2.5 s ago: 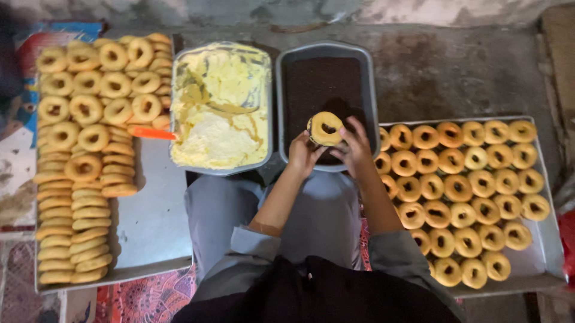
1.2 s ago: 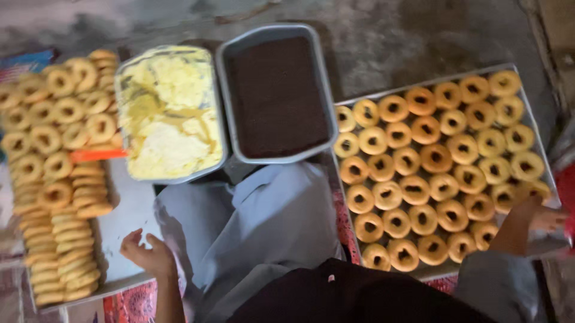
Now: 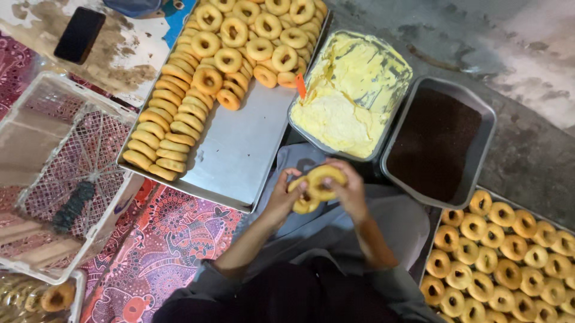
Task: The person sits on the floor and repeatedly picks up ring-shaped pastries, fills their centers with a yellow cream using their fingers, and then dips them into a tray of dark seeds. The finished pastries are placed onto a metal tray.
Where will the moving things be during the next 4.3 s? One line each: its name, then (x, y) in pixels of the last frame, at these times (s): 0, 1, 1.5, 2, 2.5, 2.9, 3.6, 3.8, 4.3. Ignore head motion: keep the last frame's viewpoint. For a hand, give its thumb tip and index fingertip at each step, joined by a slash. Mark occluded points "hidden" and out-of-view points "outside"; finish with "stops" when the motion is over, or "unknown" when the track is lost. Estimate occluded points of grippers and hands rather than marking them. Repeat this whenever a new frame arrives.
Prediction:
golden ring pastry: (325, 182) (332, 130) (325, 141) (355, 129) (362, 136) (349, 127) (440, 171) (456, 167) (442, 150)
golden ring pastry: (303, 196) (304, 156) (307, 149) (319, 153) (335, 156) (320, 153) (411, 156) (417, 158) (429, 155)
left hand: (301, 182)/(296, 175) (287, 147)/(302, 144) (295, 148)/(308, 141) (304, 150)/(315, 141) (320, 151)/(331, 143) (304, 154)/(314, 142) (408, 163)/(403, 160) (410, 160)/(413, 154) (412, 154)/(422, 152)
right hand: (327, 177)/(330, 163) (331, 145)/(329, 133) (329, 158)/(326, 146) (346, 139)/(346, 130) (351, 150)/(354, 135) (341, 143)/(341, 130) (433, 175)/(438, 168) (471, 173)/(464, 168) (453, 158)/(467, 147)

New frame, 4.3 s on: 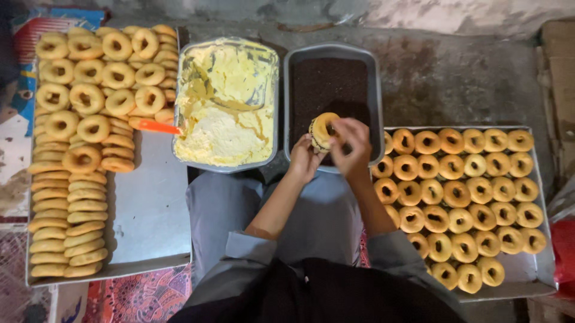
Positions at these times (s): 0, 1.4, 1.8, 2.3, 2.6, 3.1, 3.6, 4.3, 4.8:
golden ring pastry: (326, 127) (522, 269) (512, 268) stops
golden ring pastry: hidden hidden hidden hidden hidden hidden hidden (209, 225) (196, 194)
golden ring pastry: hidden hidden hidden hidden hidden hidden hidden (201, 259) (198, 212)
golden ring pastry: hidden hidden hidden hidden hidden (139, 205) (125, 194) stops
pale ring pastry: hidden hidden hidden hidden hidden (180, 210) (159, 175) stops
left hand: (312, 138)/(318, 131) (160, 212)/(148, 205) (149, 235)/(132, 237) (100, 240)/(59, 263) (107, 254)/(88, 255) (143, 232)/(120, 233) (81, 217)/(41, 219) (183, 249)/(173, 225) (175, 208)/(194, 195)
right hand: (333, 136)/(337, 122) (513, 266)/(543, 250) (518, 256)/(548, 251) (337, 142)/(334, 124) (294, 138)/(296, 131) (319, 144)/(320, 140) (334, 154)/(334, 149) (210, 217)/(207, 204) (207, 194)/(200, 183)

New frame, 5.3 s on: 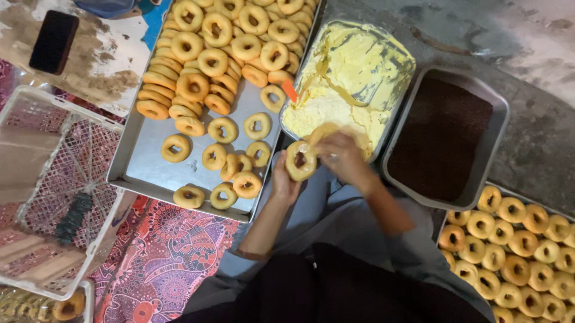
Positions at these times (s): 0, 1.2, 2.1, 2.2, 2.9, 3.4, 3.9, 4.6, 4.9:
golden ring pastry: (323, 136) (351, 128) (443, 179) (449, 174) (443, 158) outside outside outside outside
golden ring pastry: (300, 161) (311, 163) (415, 158) (430, 160) (426, 161) outside hidden hidden hidden
left hand: (283, 151)/(299, 146) (294, 166)/(306, 157) (413, 167)/(411, 160) (424, 167)/(422, 160) (412, 155)/(423, 152) (399, 162)/(401, 167) (404, 152)/(410, 153) (345, 143)/(347, 136) (272, 167)/(271, 162)
right hand: (325, 153)/(318, 145) (339, 140)/(335, 133) (436, 176)/(436, 171) (446, 174)/(445, 172) (458, 167)/(474, 157) outside outside outside (517, 237)/(522, 231)

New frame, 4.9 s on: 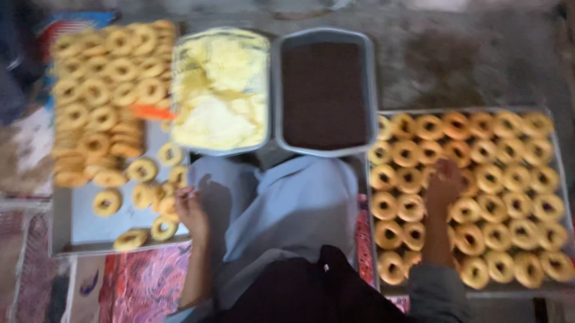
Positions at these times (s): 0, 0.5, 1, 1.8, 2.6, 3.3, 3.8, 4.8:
orange-brown ring pastry: (171, 208) (185, 209) (182, 203) (210, 198) (215, 123) (218, 125) (192, 148) (309, 120)
golden ring pastry: hidden hidden (204, 210) (208, 199) (220, 166) (216, 162) (202, 167) (287, 143)
left hand: (192, 194)/(190, 189) (186, 207)/(162, 195) (184, 201)/(197, 190) (200, 193)/(210, 175) (204, 169)/(219, 161) (207, 169)/(220, 158) (201, 172)/(210, 159) (280, 148)/(291, 142)
right hand: (441, 164)/(444, 157) (237, 156)/(233, 138) (207, 222)/(194, 214) (229, 206)/(224, 202) (233, 132)/(224, 124) (228, 138)/(220, 132) (213, 155)/(204, 147) (318, 127)/(316, 118)

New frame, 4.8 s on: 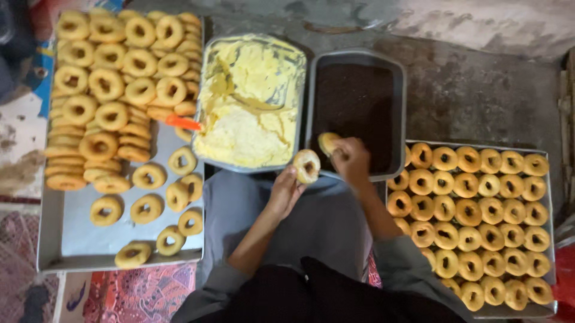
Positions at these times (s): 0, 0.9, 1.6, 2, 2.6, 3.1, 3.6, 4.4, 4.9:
orange-brown ring pastry: (330, 144) (344, 135) (414, 159) (408, 165) (407, 169) (414, 163) (418, 156) (413, 160) (410, 162)
golden ring pastry: (306, 166) (346, 138) (419, 162) (420, 154) (420, 154) hidden hidden hidden hidden
left hand: (292, 168)/(303, 161) (325, 138)/(336, 133) (240, 174)/(237, 167) (202, 192)/(201, 182) (195, 196)/(190, 186) (190, 198)/(182, 188) (183, 201)/(174, 192) (108, 257)/(116, 246) (135, 228)/(115, 224)
right hand: (334, 149)/(333, 140) (357, 137)/(370, 123) (423, 161)/(421, 158) (414, 164)/(423, 167) (387, 173)/(417, 159) (410, 164)/(424, 157) (409, 159)/(417, 153) (182, 184)/(184, 173) (175, 195)/(181, 178)

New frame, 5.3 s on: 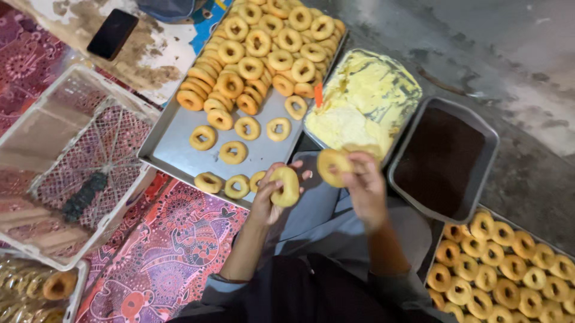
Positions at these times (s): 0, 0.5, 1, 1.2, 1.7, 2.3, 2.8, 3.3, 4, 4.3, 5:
golden ring pastry: (285, 186) (307, 226) (325, 237) (325, 239) (324, 235) (313, 194) (313, 175) (319, 175) (318, 171) (325, 168) (399, 190)
golden ring pastry: (334, 168) (372, 207) (405, 250) (417, 247) (419, 240) (385, 209) (333, 174) (344, 148) (334, 160) (364, 135) (451, 180)
left hand: (281, 179)/(285, 165) (301, 210)/(313, 200) (320, 218)/(332, 212) (320, 222)/(334, 215) (323, 215)/(338, 214) (314, 195)/(315, 182) (302, 174)/(316, 170) (305, 166)/(315, 165) (306, 161)/(321, 157) (314, 173)/(322, 160) (392, 185)/(398, 188)
right hand: (346, 174)/(349, 157) (390, 203)/(374, 190) (381, 241)/(393, 245) (392, 237)/(410, 238) (394, 227)/(414, 235) (378, 209)/(372, 200) (326, 194)/(335, 178) (343, 168)/(339, 156) (338, 174)/(336, 164) (349, 149)/(351, 140) (432, 189)/(438, 183)

